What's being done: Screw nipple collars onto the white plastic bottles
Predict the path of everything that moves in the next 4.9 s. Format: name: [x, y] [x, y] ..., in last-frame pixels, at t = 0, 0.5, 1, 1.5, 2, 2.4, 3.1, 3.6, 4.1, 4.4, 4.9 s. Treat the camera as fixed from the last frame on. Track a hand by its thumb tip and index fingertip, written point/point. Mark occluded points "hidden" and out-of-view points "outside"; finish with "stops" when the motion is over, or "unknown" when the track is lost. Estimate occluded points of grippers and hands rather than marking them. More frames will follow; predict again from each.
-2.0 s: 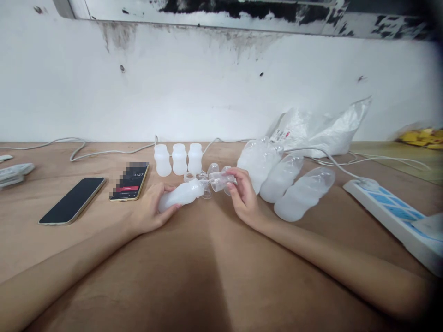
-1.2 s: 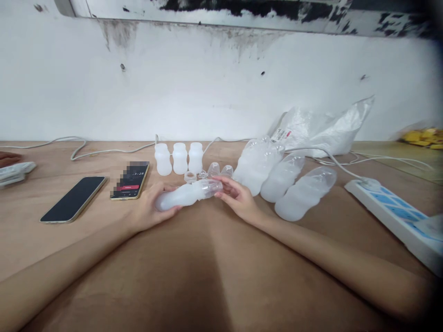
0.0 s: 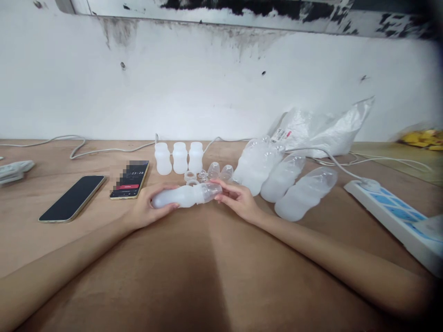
white plastic baby bottle with nipple collar: [177, 196] [181, 199] [181, 200] [182, 199] [210, 200] [247, 194] [262, 194] [265, 193] stops
clear dome cap: [210, 191] [211, 194] [211, 196] [211, 194] [231, 176] [254, 167] [279, 168] [283, 168] [283, 169] [289, 167] [289, 167]
left hand: [177, 205]/[178, 190] [178, 208]/[179, 192] [178, 210]/[178, 194] [180, 209]/[180, 192] [179, 213]/[189, 195] [180, 210]/[190, 198] [179, 209]/[189, 198] [178, 207]/[189, 198] [179, 208]/[189, 198] [180, 208]/[190, 199] [187, 224]/[196, 217]
right hand: [214, 197]/[207, 182] [212, 204]/[205, 186] [210, 207]/[204, 187] [210, 205]/[205, 186] [227, 186]/[227, 165] [249, 174]/[250, 158] [264, 175]/[275, 161] [272, 171]/[276, 153] [274, 172]/[271, 156] [269, 174]/[265, 159] [208, 221]/[197, 208]

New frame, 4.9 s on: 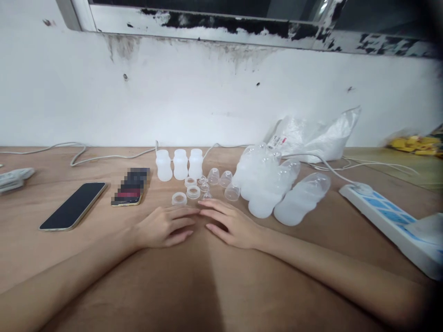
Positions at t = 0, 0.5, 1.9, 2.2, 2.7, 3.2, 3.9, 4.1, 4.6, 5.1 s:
translucent collar ring: [179, 199] [179, 199] [179, 199] [179, 199] [179, 199] [181, 200] [184, 194] [194, 194] [199, 201] [200, 201]
clear silicone nipple: [207, 195] [207, 195] [207, 195] [207, 195] [207, 195] [207, 197] [205, 203] [196, 202] [201, 205] [201, 206]
left hand: [188, 230]/[198, 223] [181, 256]/[200, 218] unknown
right hand: [209, 227]/[198, 214] [212, 252]/[195, 214] [210, 253]/[196, 214] [210, 247]/[196, 217] [212, 215]/[204, 203] [211, 212]/[204, 200] [210, 209]/[199, 207] [208, 209]/[193, 209] [208, 206]/[201, 203] [204, 208]/[205, 198]

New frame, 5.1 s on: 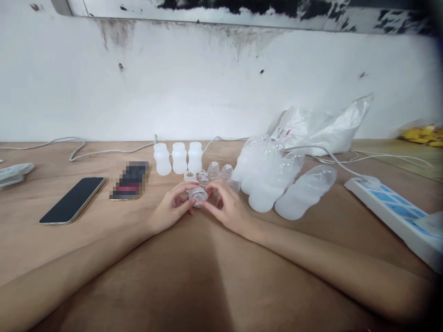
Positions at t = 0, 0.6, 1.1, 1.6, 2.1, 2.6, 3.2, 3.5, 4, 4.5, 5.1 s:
left hand: [199, 199]/[202, 189] [201, 204]/[202, 196] [196, 198]/[195, 193] [198, 200]/[202, 191] [201, 206]/[200, 191] [200, 207]/[200, 193] [200, 204]/[199, 191] [199, 205]/[201, 190] [202, 211]/[199, 193] [198, 213]/[201, 194] [178, 192]/[181, 181]
right hand: [202, 202]/[204, 192] [202, 202]/[201, 195] [204, 201]/[197, 194] [204, 201]/[205, 211] [205, 200]/[212, 210] [207, 201]/[217, 213] [208, 201]/[220, 213] [207, 198]/[213, 209] [199, 211]/[195, 188] [199, 212]/[197, 193] [201, 208]/[203, 189]

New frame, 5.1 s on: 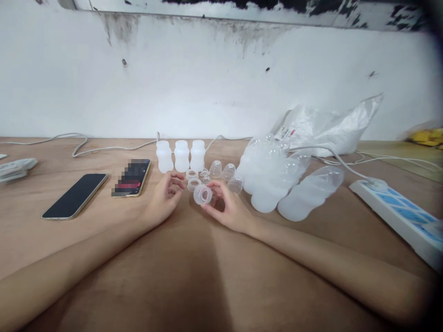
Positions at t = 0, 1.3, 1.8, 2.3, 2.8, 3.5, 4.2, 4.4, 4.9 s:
translucent collar ring: [202, 195] [201, 196] [207, 195] [212, 190] [213, 187] [211, 195] stops
clear silicone nipple: [205, 195] [203, 195] [209, 194] [217, 191] [219, 187] [218, 196] stops
white plastic baby bottle: [198, 156] [202, 151] [182, 187] [185, 192] [186, 188] [189, 196] stops
left hand: [180, 190]/[184, 179] [209, 143]/[207, 133] [193, 181]/[194, 156] [193, 198]/[188, 183] [192, 202]/[182, 172] [190, 207]/[195, 185] stops
right hand: [203, 206]/[206, 187] [203, 208]/[201, 187] [205, 207]/[208, 185] [208, 200]/[212, 182] [210, 197]/[215, 179] [210, 203]/[207, 188] [208, 207]/[206, 189] [207, 207]/[207, 191] [208, 203]/[206, 180]

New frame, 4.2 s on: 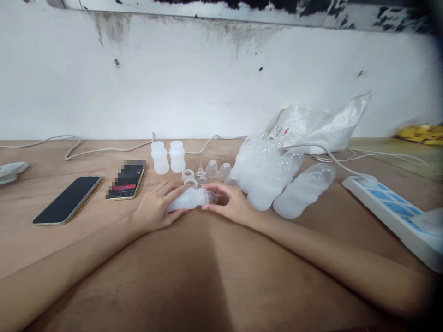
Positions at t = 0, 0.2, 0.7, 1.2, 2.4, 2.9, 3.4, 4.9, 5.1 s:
right hand: [204, 208]/[202, 189] [203, 207]/[203, 191] [203, 204]/[202, 180] [203, 202]/[202, 192] [204, 205]/[200, 183] [203, 202]/[204, 194] [203, 206]/[201, 186] [201, 203]/[206, 201] [202, 203]/[204, 193]

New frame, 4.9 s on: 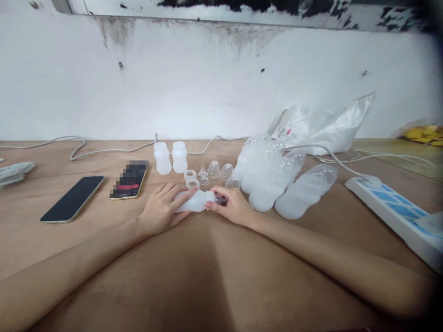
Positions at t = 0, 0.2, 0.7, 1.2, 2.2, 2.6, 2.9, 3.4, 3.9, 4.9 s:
translucent collar ring: [210, 198] [210, 197] [210, 199] [203, 184] [200, 179] [200, 180] [202, 182] [204, 185] [206, 188] [205, 195]
clear silicone nipple: [219, 199] [218, 197] [218, 199] [211, 181] [207, 175] [207, 176] [210, 178] [212, 183] [213, 186] [214, 193]
white plastic baby bottle: [192, 201] [192, 201] [191, 201] [185, 191] [183, 187] [183, 188] [185, 189] [186, 192] [187, 195] [188, 200]
clear dome cap: [233, 184] [233, 184] [233, 184] [230, 185] [219, 181] [225, 177] [225, 177] [218, 183] [215, 185] [214, 193]
left hand: [192, 209]/[198, 188] [192, 210]/[197, 187] [190, 208]/[197, 190] [188, 200]/[187, 179] [186, 197]/[182, 176] [186, 197]/[184, 177] [188, 200]/[186, 178] [190, 202]/[188, 180] [191, 204]/[190, 183] [191, 210]/[194, 189]
right hand: [204, 203]/[208, 201] [204, 203]/[206, 193] [204, 204]/[209, 197] [220, 188]/[216, 173] [220, 186]/[219, 172] [228, 182]/[231, 167] [227, 182]/[230, 168] [218, 190]/[220, 173] [215, 191]/[213, 175] [213, 197]/[210, 187]

